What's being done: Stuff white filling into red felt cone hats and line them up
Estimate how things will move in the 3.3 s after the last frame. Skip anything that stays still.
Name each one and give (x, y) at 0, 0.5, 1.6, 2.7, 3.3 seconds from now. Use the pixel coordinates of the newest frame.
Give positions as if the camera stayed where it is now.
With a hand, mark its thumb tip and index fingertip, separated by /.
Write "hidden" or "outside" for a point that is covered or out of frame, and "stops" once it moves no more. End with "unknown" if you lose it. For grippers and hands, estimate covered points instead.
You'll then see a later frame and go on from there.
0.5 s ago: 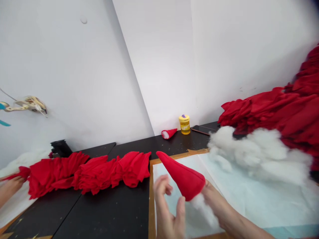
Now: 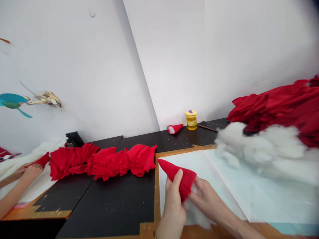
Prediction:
red felt cone hat: (179, 176) (179, 175) (184, 178) (189, 183) (177, 178)
large wad of white filling: hidden hidden hidden (208, 200) (191, 189)
left hand: (182, 170)/(180, 167) (167, 177)/(172, 172) (197, 183)/(187, 169) (186, 180)/(192, 177) (171, 167)/(179, 169)
right hand: (183, 187)/(177, 183) (183, 185)/(177, 174) (195, 191)/(188, 177) (212, 193)/(198, 184) (204, 199)/(198, 186)

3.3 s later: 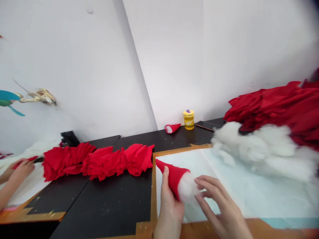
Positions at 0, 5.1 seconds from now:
red felt cone hat: (173, 177) (182, 175)
left hand: (168, 166)/(176, 168) outside/(142, 237)

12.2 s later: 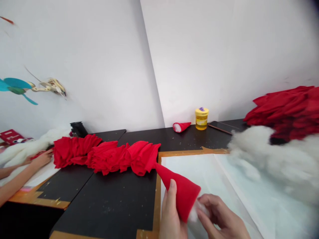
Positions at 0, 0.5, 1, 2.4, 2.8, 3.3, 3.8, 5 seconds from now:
red felt cone hat: (181, 191) (187, 192) (173, 186) (166, 181) (172, 186) (175, 184) (191, 192) (176, 182)
large wad of white filling: (194, 212) (188, 205) (183, 199) (179, 187) (186, 208) (185, 202) hidden (188, 203)
left hand: (171, 177)/(180, 180) (175, 182)/(184, 185) (167, 174)/(179, 175) (168, 175)/(170, 172) (178, 184)/(180, 182) (170, 176)/(175, 172) (191, 196)/(187, 183) (181, 181)/(184, 176)

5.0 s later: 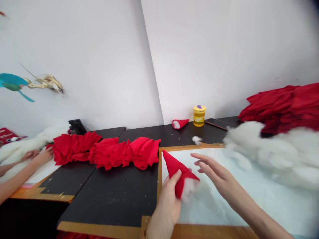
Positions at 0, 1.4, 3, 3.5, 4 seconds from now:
red felt cone hat: (177, 173) (179, 176) (156, 220) hidden hidden
left hand: (182, 171)/(184, 167) (180, 173)/(184, 168) (158, 232)/(157, 206) unknown
right hand: (197, 164)/(191, 160) (194, 196)/(192, 167) unknown

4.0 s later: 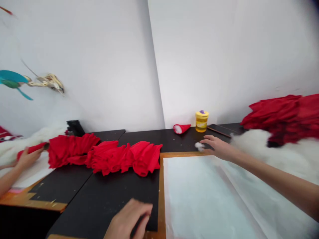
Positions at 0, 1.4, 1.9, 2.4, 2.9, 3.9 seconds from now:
small tuft of white filling: (199, 146) (217, 160) (208, 192) (203, 195) (235, 187) hidden
red felt cone hat: hidden (183, 169) (191, 188) (189, 189) (201, 194) (217, 205)
left hand: (145, 213)/(151, 207) (181, 171)/(183, 175) (192, 179)/(194, 186) (193, 186)/(197, 189) (193, 186)/(195, 189) (219, 230)/(218, 216)
right hand: (208, 149)/(202, 144) (213, 163)/(211, 165) (213, 196)/(206, 195) (207, 200)/(206, 190) (225, 188)/(223, 184) (215, 210)/(210, 210)

